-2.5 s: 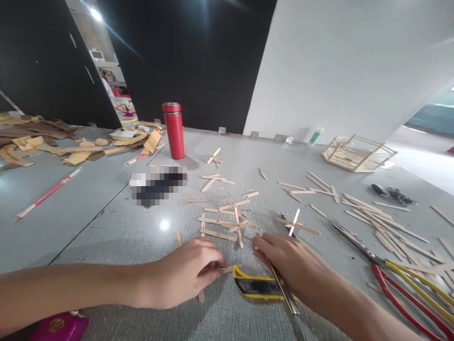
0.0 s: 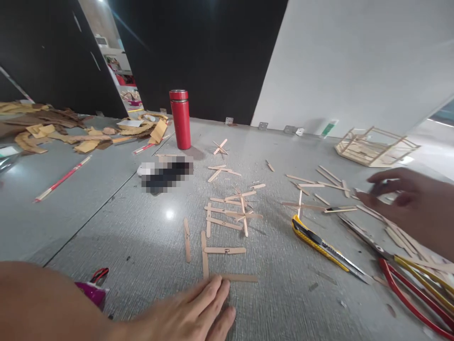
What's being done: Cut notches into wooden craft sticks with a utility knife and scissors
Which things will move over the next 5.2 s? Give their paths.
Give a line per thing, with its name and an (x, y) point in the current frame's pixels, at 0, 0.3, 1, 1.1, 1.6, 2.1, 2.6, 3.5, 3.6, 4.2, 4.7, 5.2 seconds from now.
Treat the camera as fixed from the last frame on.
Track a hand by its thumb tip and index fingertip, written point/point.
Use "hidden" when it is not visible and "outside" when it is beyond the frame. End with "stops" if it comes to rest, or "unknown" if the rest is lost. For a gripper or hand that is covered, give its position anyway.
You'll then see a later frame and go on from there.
black pen: (383, 196) (359, 219) (294, 282) (294, 281) (279, 271) (279, 248) (289, 253) (280, 272) (280, 272) (275, 271) (273, 271) (272, 268)
wooden craft stick: (235, 278) (238, 276) (240, 277) (240, 277) (237, 273) (236, 273) (236, 287) (239, 275) stops
plain wooden craft stick: (205, 255) (205, 255) (205, 255) (205, 255) (205, 255) (202, 241) (199, 246) (197, 255) stops
left hand: (217, 327)/(230, 308) (219, 324)/(234, 300) (220, 327)/(236, 301) (221, 326)/(236, 301) (222, 316)/(235, 297) (204, 284)/(216, 277) (213, 290)/(215, 287) (222, 320)/(237, 297) (221, 317)/(235, 295) stops

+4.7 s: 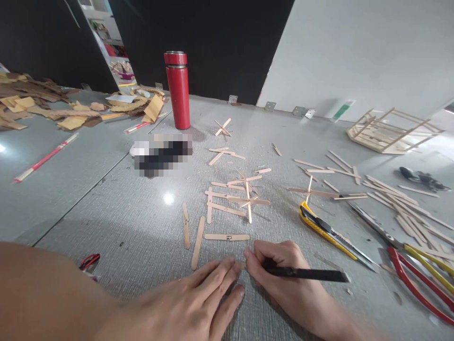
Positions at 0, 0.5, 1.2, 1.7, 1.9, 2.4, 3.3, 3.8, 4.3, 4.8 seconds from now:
black pen: (300, 273) (301, 269) (301, 266) stops
left hand: (222, 307)/(238, 284) (222, 307)/(237, 283) (219, 308)/(236, 282) (218, 311)/(236, 282) (220, 310)/(237, 283) (214, 311)/(235, 284) (213, 312)/(236, 284) (214, 311)/(237, 285) (215, 311)/(237, 284) (212, 315)/(236, 284)

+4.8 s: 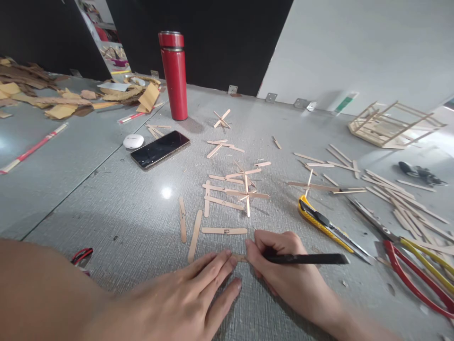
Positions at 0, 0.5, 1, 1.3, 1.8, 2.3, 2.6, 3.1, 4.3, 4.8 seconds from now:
black pen: (299, 259) (295, 254) (293, 253) (291, 253) (294, 256) (294, 255) (294, 254) (292, 257) stops
left hand: (209, 308)/(234, 277) (213, 306)/(235, 277) (214, 306)/(234, 279) (216, 306)/(235, 278) (212, 306)/(235, 277) (216, 309)/(235, 277) (219, 310)/(235, 277) (222, 314)/(237, 277) stops

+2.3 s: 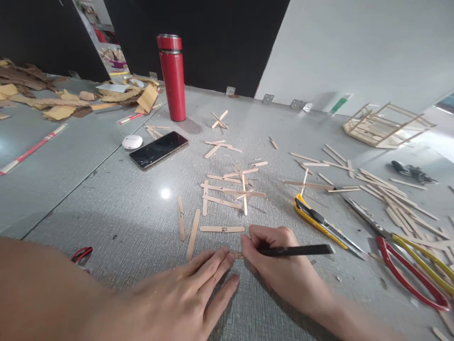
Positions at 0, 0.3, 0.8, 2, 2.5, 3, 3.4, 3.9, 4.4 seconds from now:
black pen: (289, 251) (291, 251) (290, 254) (286, 256) (285, 255) (285, 256) (293, 255) (304, 259) (291, 304)
wooden craft stick: (237, 255) (238, 255) (238, 256) (236, 256) (237, 256) (236, 256) (238, 255) (240, 256) (226, 259)
left hand: (214, 304)/(233, 273) (217, 305)/(233, 273) (220, 309)/(234, 273) (219, 307)/(233, 275) (220, 308)/(233, 275) (219, 306)/(234, 275) (220, 310)/(233, 275) (219, 306)/(233, 273) (202, 258)/(216, 256)
right hand: (243, 238)/(265, 261) (244, 239)/(266, 262) (237, 236)/(257, 264) (237, 235)/(259, 263) (236, 238)/(262, 262) (237, 241)/(264, 260) (240, 234)/(261, 262) (239, 233)/(258, 258) (265, 237)/(245, 227)

